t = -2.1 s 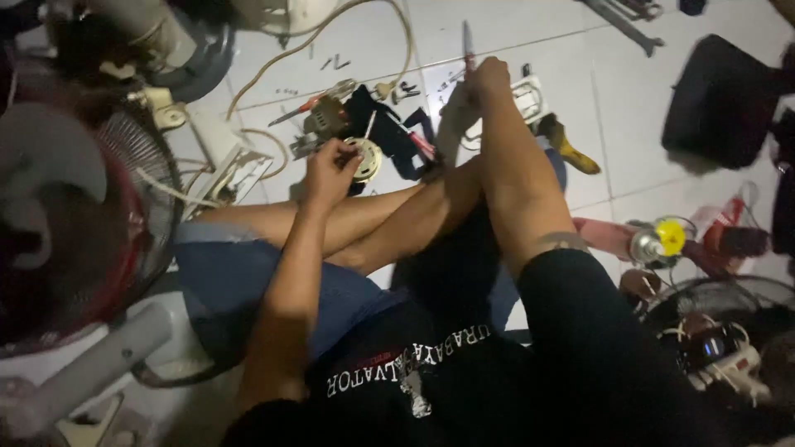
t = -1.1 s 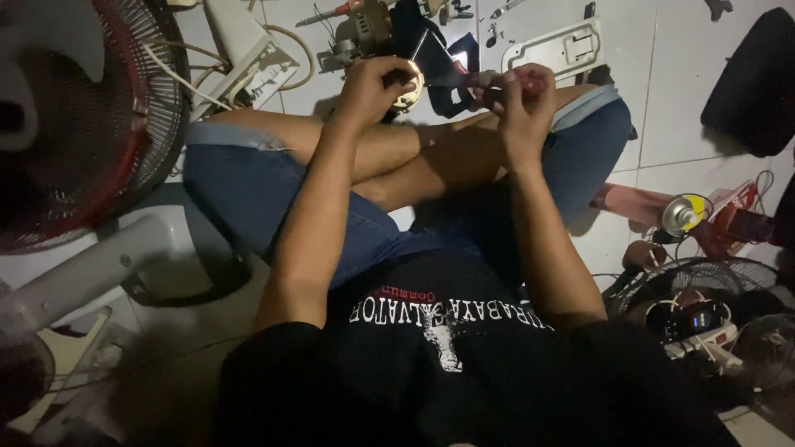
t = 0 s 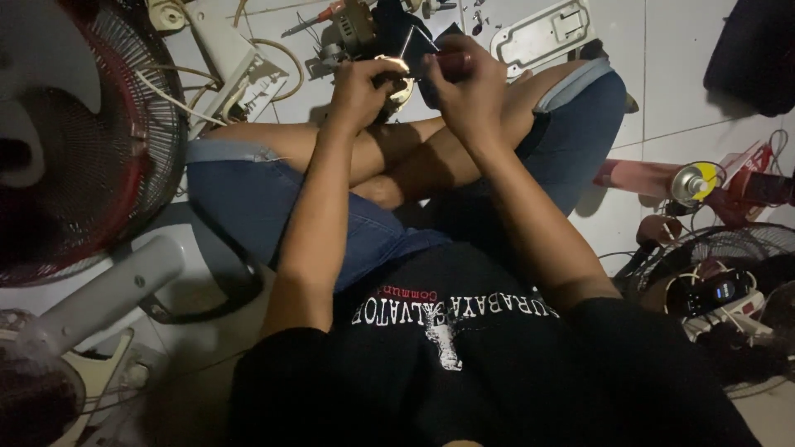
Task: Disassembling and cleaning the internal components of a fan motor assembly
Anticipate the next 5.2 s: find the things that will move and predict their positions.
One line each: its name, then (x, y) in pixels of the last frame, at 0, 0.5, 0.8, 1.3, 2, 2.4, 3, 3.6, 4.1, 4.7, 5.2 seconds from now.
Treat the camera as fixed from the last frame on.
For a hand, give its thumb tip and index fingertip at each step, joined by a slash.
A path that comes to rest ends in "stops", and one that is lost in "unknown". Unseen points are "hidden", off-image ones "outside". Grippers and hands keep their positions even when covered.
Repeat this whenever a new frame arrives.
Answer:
red-handled knife: (445, 62) (427, 60) (423, 60) (410, 48) (424, 42) (409, 54) (403, 48) (400, 54) (398, 60) stops
left hand: (392, 86)/(402, 69) (390, 69)/(405, 64) (385, 67)/(399, 67) (378, 97)/(376, 88) (410, 71)/(407, 81) (414, 72)/(413, 77) (411, 73)/(412, 73) (409, 76)/(413, 72) (407, 78)/(413, 71) stops
right hand: (427, 63)/(438, 43) (406, 63)/(409, 55) (405, 61)/(406, 67) (401, 58)/(388, 37) (399, 22)/(406, 55) (395, 27)/(404, 58) (389, 27)/(401, 55) (388, 32)/(402, 56) (382, 55)/(395, 61) (380, 74)/(393, 68) (383, 58)/(394, 68)

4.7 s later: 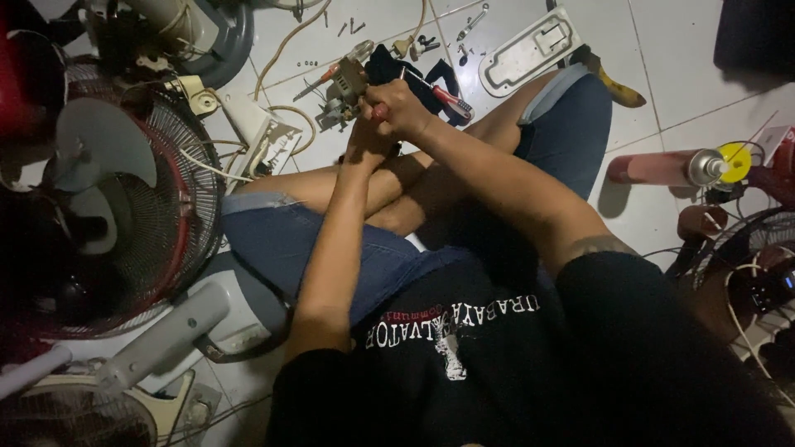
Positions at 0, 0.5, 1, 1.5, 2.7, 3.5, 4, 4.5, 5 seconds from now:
red-handled knife: (379, 112) (377, 107) (411, 67) (414, 65) (439, 101) (419, 93) (422, 93) stops
left hand: (393, 122)/(400, 111) (392, 123)/(400, 109) (377, 134)/(382, 128) (381, 133)/(382, 133) (401, 123)/(402, 112) (392, 130)/(407, 120) (395, 124)/(409, 123) (402, 134)/(406, 124) (402, 127)/(407, 130)
right hand: (362, 120)/(374, 113) (364, 107)/(374, 113) (387, 65)/(393, 78) (399, 62)/(398, 67) (445, 99)/(441, 92) (415, 92)/(429, 97) (414, 114)/(435, 104) (414, 113)/(426, 107) (412, 90)/(396, 94)

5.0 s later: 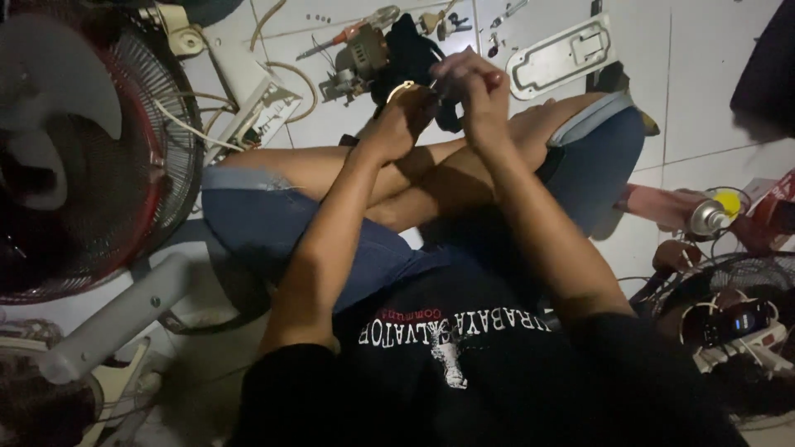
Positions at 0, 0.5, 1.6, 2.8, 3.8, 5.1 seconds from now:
red-handled knife: (478, 81) (477, 66) (470, 63) (480, 85) (491, 63) (495, 64)
left hand: (431, 108)/(435, 111) (431, 112)/(444, 95) (427, 97)/(434, 87) (427, 119)/(432, 113) (420, 119)/(433, 106) (408, 111)/(423, 100)
right hand: (460, 74)/(441, 75) (466, 43)/(459, 69) (448, 59)/(433, 25) (463, 56)/(462, 91) (479, 33)/(467, 71) (492, 35)/(476, 54)

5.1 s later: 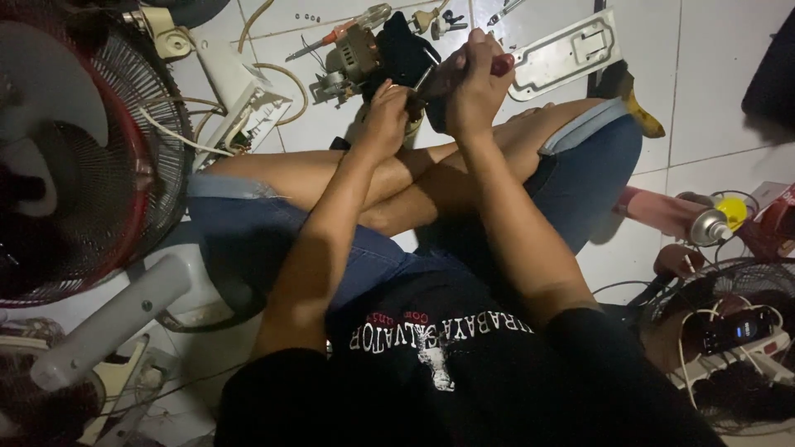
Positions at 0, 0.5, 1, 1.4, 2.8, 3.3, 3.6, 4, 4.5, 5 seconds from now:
red-handled knife: (484, 68) (482, 56) (478, 66) (466, 82) (485, 32) (492, 69) (483, 71) (460, 55) (435, 44) hidden
round metal motor end cover: (405, 109) (407, 105) (405, 110) (405, 111) (402, 114) (413, 128) (413, 129) (408, 122) (417, 124) (425, 124)
left hand: (401, 113)/(416, 102) (398, 111)/(415, 99) (399, 119)/(413, 99) (414, 116)/(421, 102) (403, 90)/(398, 103) (409, 97)/(404, 129) (414, 98)/(411, 124) (407, 97)/(406, 119) (423, 98)/(418, 125) (432, 89)/(417, 126)
right hand: (480, 39)/(465, 58) (469, 31)/(458, 51) (463, 37)/(447, 71) (452, 54)/(440, 89) (483, 31)/(481, 29) (493, 56)/(481, 83) (482, 59)/(472, 85) (450, 63)/(458, 66) (437, 61)/(444, 40) (415, 74)/(422, 60)

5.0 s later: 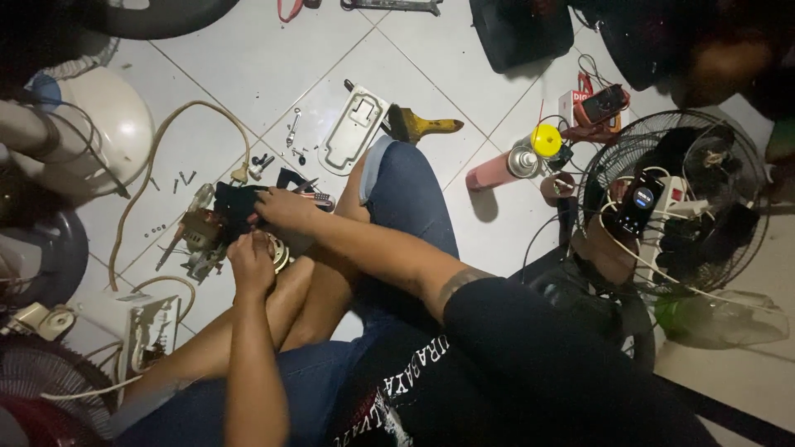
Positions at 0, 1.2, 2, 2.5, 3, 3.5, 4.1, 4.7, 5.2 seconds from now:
round metal motor end cover: (271, 253) (267, 255) (256, 262) (260, 259) (216, 264) (201, 278) (192, 278) (188, 274) (155, 276)
motor rotor with long shaft: hidden hidden hidden hidden hidden (222, 266) (240, 252) (236, 257) (232, 254)
left hand: (253, 231)/(268, 258) (262, 235)/(263, 241) (250, 242)/(257, 258) (243, 237)/(256, 250) (164, 272)/(198, 271) (130, 297)/(166, 281) (224, 289)/(171, 259) (211, 285)/(165, 245) (169, 289)/(133, 256)
right hand: (264, 218)/(261, 207) (636, 18)/(634, 14) (692, 44)/(668, 13) (684, 41)/(675, 27) (545, 68)/(544, 73) (228, 271)/(227, 257) (238, 264)/(243, 265) (238, 259)/(254, 257) (242, 262)/(241, 259)

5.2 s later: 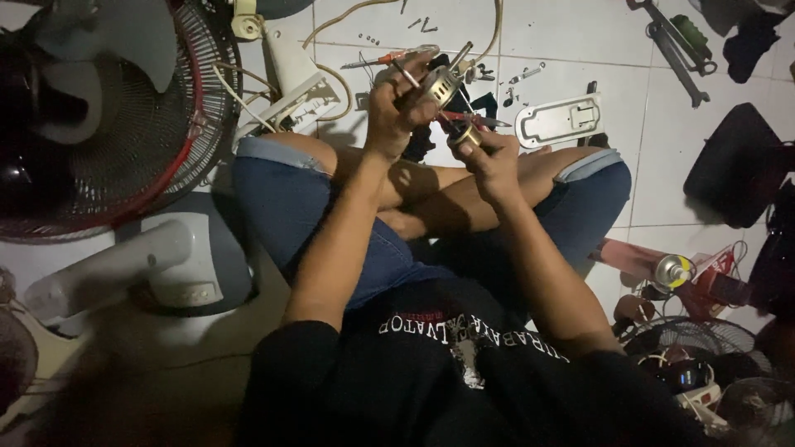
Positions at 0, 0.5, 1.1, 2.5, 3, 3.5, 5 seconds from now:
round metal motor end cover: (435, 91) (383, 60) (394, 77) (475, 100) (466, 95) stops
motor rotor with long shaft: (462, 134) (521, 164) (648, 133) (663, 64) (667, 72) (668, 82) (521, 114)
fan motor stator with gearbox: (408, 82) (408, 82) (408, 82) (408, 82) (408, 82) (417, 81) (406, 56)
left hand: (439, 111)/(434, 59) (353, 47)/(388, 32) (364, 54)/(427, 59) (481, 121)/(494, 70) (459, 118)/(467, 58) (424, 116)/(429, 54) (416, 118)/(409, 95)
right hand: (465, 148)/(458, 143) (529, 169)/(526, 175) (660, 135)/(647, 135) (686, 66)/(647, 72) (690, 73)/(648, 78) (690, 82)/(653, 84) (523, 105)/(522, 127)

